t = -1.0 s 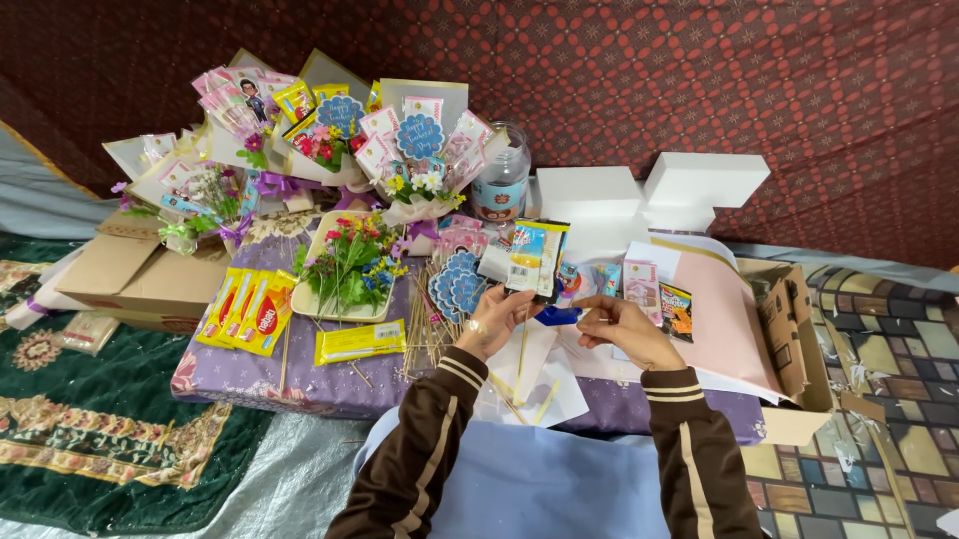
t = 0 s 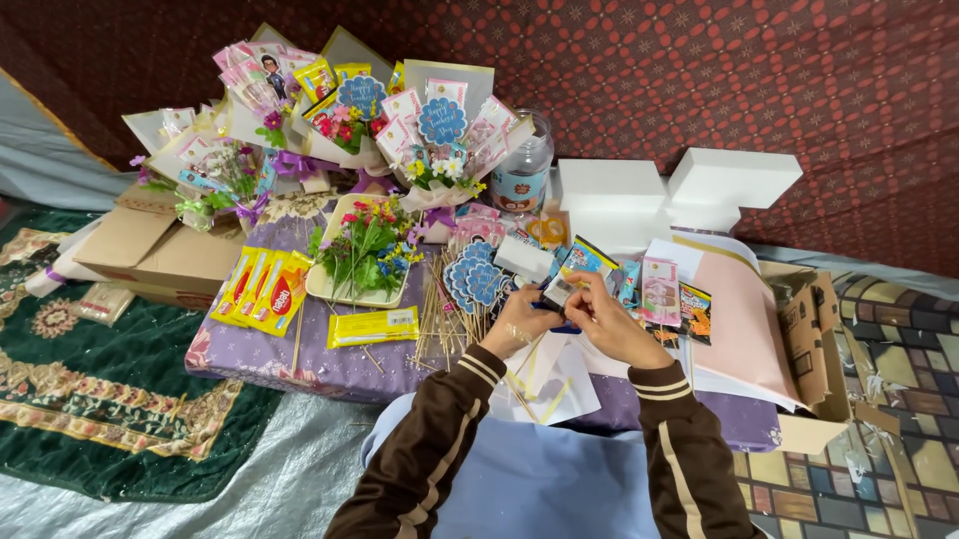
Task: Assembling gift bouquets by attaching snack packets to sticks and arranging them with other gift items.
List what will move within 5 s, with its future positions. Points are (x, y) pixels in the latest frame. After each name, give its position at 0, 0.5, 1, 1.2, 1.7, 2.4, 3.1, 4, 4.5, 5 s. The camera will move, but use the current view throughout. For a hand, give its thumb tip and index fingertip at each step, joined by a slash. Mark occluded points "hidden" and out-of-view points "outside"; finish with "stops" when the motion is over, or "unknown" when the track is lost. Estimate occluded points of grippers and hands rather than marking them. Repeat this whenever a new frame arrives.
yellow and blue snack packet on a stick: (581, 274) (580, 273) (578, 267) (573, 263) (575, 276) (549, 256) (548, 252) (550, 258) (568, 256) (559, 259)
blue tape dispenser: (566, 326) (566, 326) (566, 326) (566, 326) (566, 326) (574, 316) (575, 315) (583, 358) stops
left hand: (567, 318)/(560, 305) (568, 316)/(564, 308) (575, 295)/(572, 301) (573, 291)/(568, 299) (563, 314)/(563, 305) (541, 295)/(540, 291) (544, 288)/(539, 291) (559, 289)/(554, 293) (572, 294)/(570, 293) (570, 296)/(564, 285)
right hand: (569, 312)/(567, 280) (567, 311)/(569, 281) (565, 304)/(612, 269) (577, 302)/(613, 261) (594, 311)/(583, 319) (594, 325)/(598, 328) (590, 322)/(585, 300) (598, 320)/(623, 276) (586, 302)/(622, 259) (573, 293)/(608, 252)

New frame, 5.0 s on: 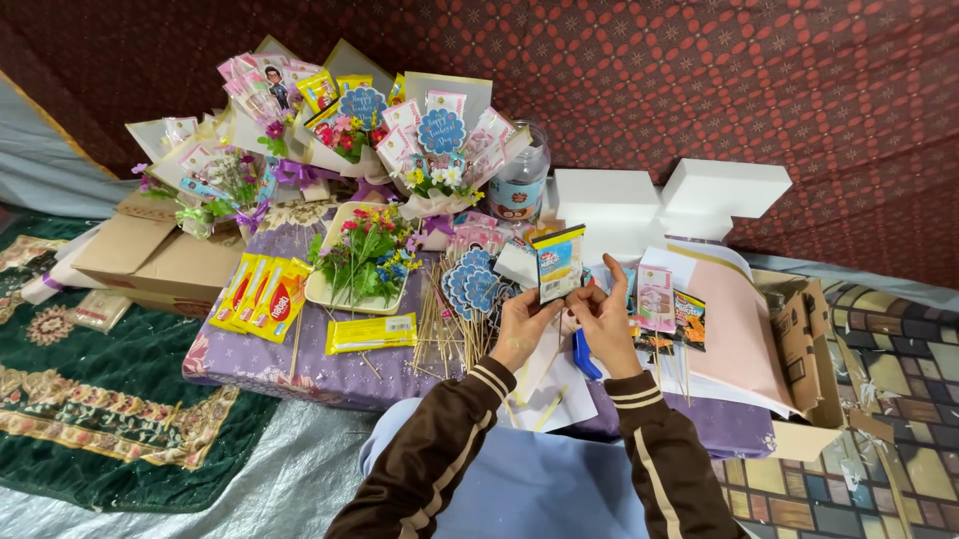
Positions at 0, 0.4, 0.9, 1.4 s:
yellow and blue snack packet on a stick: (559, 264) (559, 275) (539, 265) (544, 272)
right hand: (572, 297)/(607, 256) (573, 303)/(603, 267) (563, 307)/(595, 262) (563, 309)/(607, 278)

